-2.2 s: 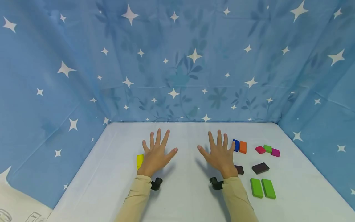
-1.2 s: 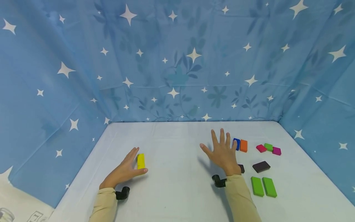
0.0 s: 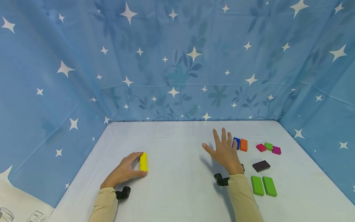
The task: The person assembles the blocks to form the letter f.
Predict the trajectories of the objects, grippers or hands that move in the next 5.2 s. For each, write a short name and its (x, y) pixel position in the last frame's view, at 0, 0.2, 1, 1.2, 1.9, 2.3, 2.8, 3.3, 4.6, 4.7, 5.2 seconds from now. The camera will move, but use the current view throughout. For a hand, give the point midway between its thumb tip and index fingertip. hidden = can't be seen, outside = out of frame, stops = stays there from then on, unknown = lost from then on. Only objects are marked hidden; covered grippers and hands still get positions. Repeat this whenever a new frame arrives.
yellow block: (144, 162) (147, 162) (169, 160) (178, 159) (187, 164) (188, 166) stops
left hand: (147, 163) (150, 163) (173, 162) (182, 161) (191, 166) (192, 168) (191, 167) (189, 166) unknown

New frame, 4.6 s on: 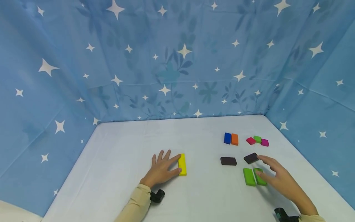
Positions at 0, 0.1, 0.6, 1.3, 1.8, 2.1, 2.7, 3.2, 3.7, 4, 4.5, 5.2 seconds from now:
long green block: (260, 177) (260, 177) (260, 177) (260, 176) (254, 171) (242, 169) (215, 170) (192, 183) (185, 186) stops
right hand: (258, 164) (260, 168) (261, 177) (262, 179) (256, 173) (244, 171) (217, 173) (194, 187) (186, 191) (186, 188) (187, 183) (219, 170)

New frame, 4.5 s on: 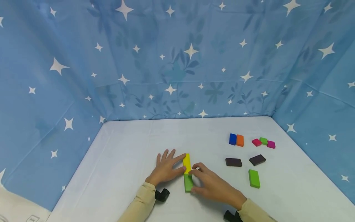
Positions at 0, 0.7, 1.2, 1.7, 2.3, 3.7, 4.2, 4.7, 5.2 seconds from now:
long green block: (254, 179) (254, 179) (254, 179) (254, 179) (254, 178) (220, 150) (206, 146) (193, 142) (187, 145)
right hand: (192, 183) (225, 170) (247, 172) (256, 180) (256, 179) (224, 152) (209, 148) (196, 145) (189, 146)

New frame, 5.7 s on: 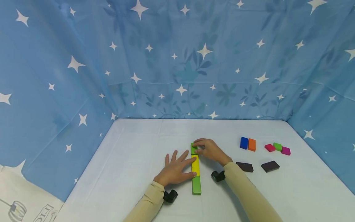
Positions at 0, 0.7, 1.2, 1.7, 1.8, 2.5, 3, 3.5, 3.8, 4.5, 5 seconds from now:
dark brown block: (245, 167) (245, 167) (245, 167) (245, 167) (245, 167) (245, 166) (243, 163) (237, 157) (229, 152) (204, 140) (193, 140)
right hand: (196, 149) (197, 150) (213, 146) (239, 155) (242, 158) (247, 169) (246, 166) (241, 159) (232, 154) (207, 141) (196, 140)

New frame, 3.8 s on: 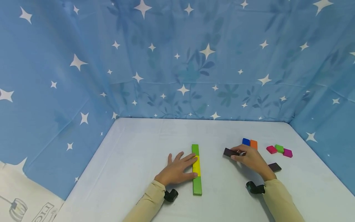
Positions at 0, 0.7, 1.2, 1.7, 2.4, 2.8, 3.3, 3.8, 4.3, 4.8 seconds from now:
dark brown block: (231, 153) (206, 141) (194, 140) (187, 143) (185, 146) stops
right hand: (234, 155) (209, 141) (197, 141) (190, 143) (189, 147) (192, 146) (210, 146) (235, 150) (260, 157) (269, 169)

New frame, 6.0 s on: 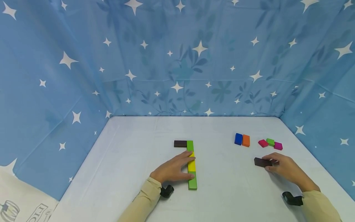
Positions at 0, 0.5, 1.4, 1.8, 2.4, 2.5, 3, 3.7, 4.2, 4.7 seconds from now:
dark brown block: (263, 163) (255, 157) (228, 144) (215, 141) (203, 143) (202, 144) stops
right hand: (268, 164) (260, 160) (232, 146) (220, 143) (207, 144) (205, 145) (202, 145) (202, 145) (203, 143) (219, 138)

